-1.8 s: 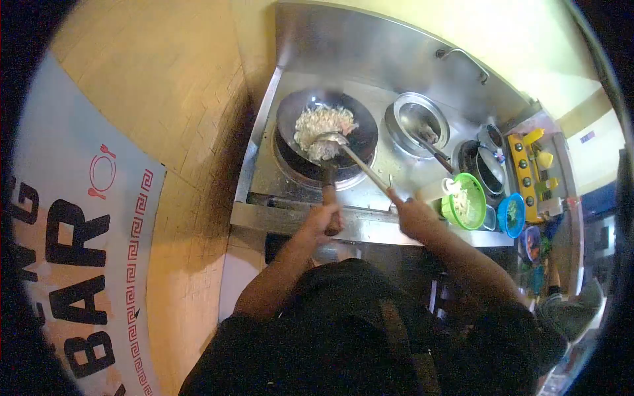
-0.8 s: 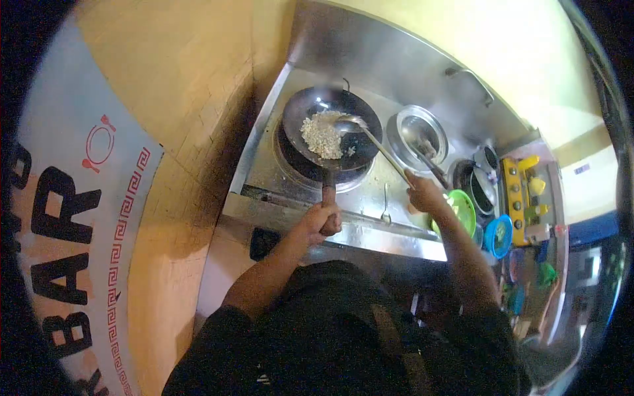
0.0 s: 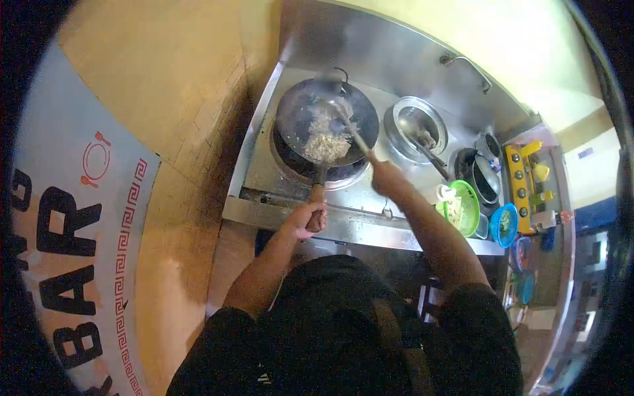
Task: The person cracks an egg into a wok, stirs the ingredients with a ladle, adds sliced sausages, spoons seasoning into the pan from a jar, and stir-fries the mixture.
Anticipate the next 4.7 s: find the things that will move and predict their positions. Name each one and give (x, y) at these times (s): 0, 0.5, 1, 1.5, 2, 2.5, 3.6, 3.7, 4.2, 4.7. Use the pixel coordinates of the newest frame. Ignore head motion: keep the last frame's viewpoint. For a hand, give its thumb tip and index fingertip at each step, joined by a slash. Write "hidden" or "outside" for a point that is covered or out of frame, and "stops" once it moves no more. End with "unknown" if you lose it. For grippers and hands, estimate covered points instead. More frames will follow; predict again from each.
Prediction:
black wok with wooden handle: (327, 123) (327, 126) (330, 135) (326, 122) (326, 122) (328, 122) (327, 123) (329, 131) (326, 126) (328, 122)
long-handled metal ladle: (358, 138) (363, 123) (391, 148) (363, 151) (356, 139) (348, 138) (349, 169) (372, 168) (370, 150) (356, 139)
left hand: (324, 204)/(325, 205) (336, 204)/(333, 209) (339, 205)/(337, 211) (323, 206)/(323, 205) (323, 204)/(325, 202) (322, 205)/(323, 204) (326, 206)/(325, 210) (341, 213)/(340, 218) (336, 205)/(335, 207) (326, 206)/(325, 208)
right hand: (380, 178)/(373, 154) (386, 171)/(380, 147) (441, 180)/(423, 158) (380, 182)/(380, 168) (372, 168)/(371, 158) (367, 174)/(370, 160) (381, 209)/(375, 186) (405, 207)/(394, 183) (407, 190)/(397, 168) (378, 171)/(372, 150)

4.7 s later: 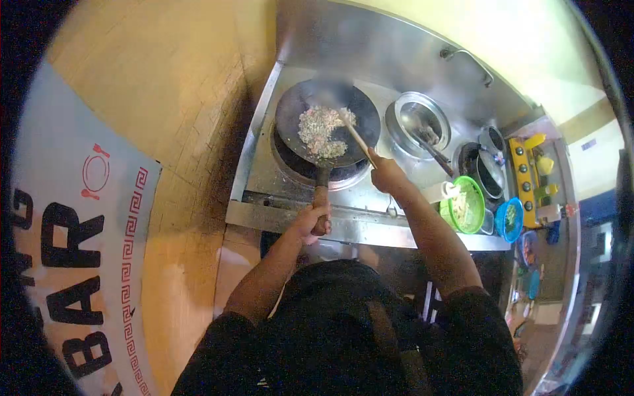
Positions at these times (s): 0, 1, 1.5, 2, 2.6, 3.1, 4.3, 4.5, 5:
black wok with wooden handle: (328, 123) (323, 123) (326, 123) (327, 122) (338, 146) (330, 160) (334, 134) (332, 127) (330, 122)
long-handled metal ladle: (358, 139) (378, 145) (372, 153) (359, 156) (374, 165) (380, 190) (381, 159) (402, 154) (344, 143)
left hand: (329, 208)/(328, 210) (327, 207)/(326, 207) (328, 207)/(327, 207) (326, 205)/(326, 206) (345, 227)/(346, 236) (328, 253)/(328, 259) (352, 214)/(351, 221) (344, 208)/(343, 214) (331, 203)/(330, 209)
right hand: (381, 171)/(374, 149) (397, 174)/(395, 168) (397, 177)/(395, 167) (393, 191)/(384, 169) (412, 210)/(400, 182) (436, 244)/(418, 213) (418, 198)/(407, 176) (444, 186)/(429, 164) (375, 189)/(368, 165)

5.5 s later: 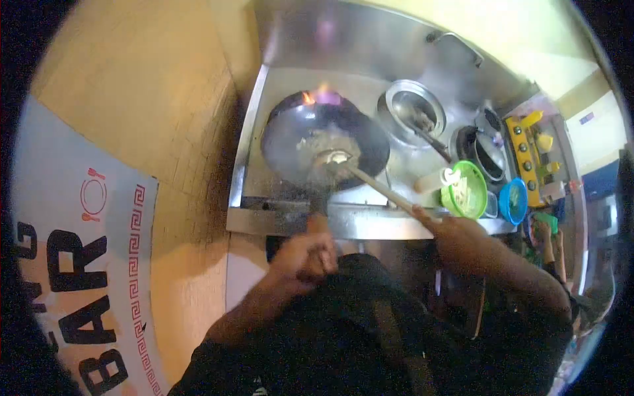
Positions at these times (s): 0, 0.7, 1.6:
black wok with wooden handle: (325, 148) (314, 124) (318, 124)
long-handled metal ladle: (378, 186) (371, 149) (390, 142)
left hand: (327, 233)/(327, 237) (325, 202)/(328, 203) (341, 204)/(341, 209)
right hand: (442, 234)/(418, 203) (424, 189)/(408, 167) (443, 170)/(418, 146)

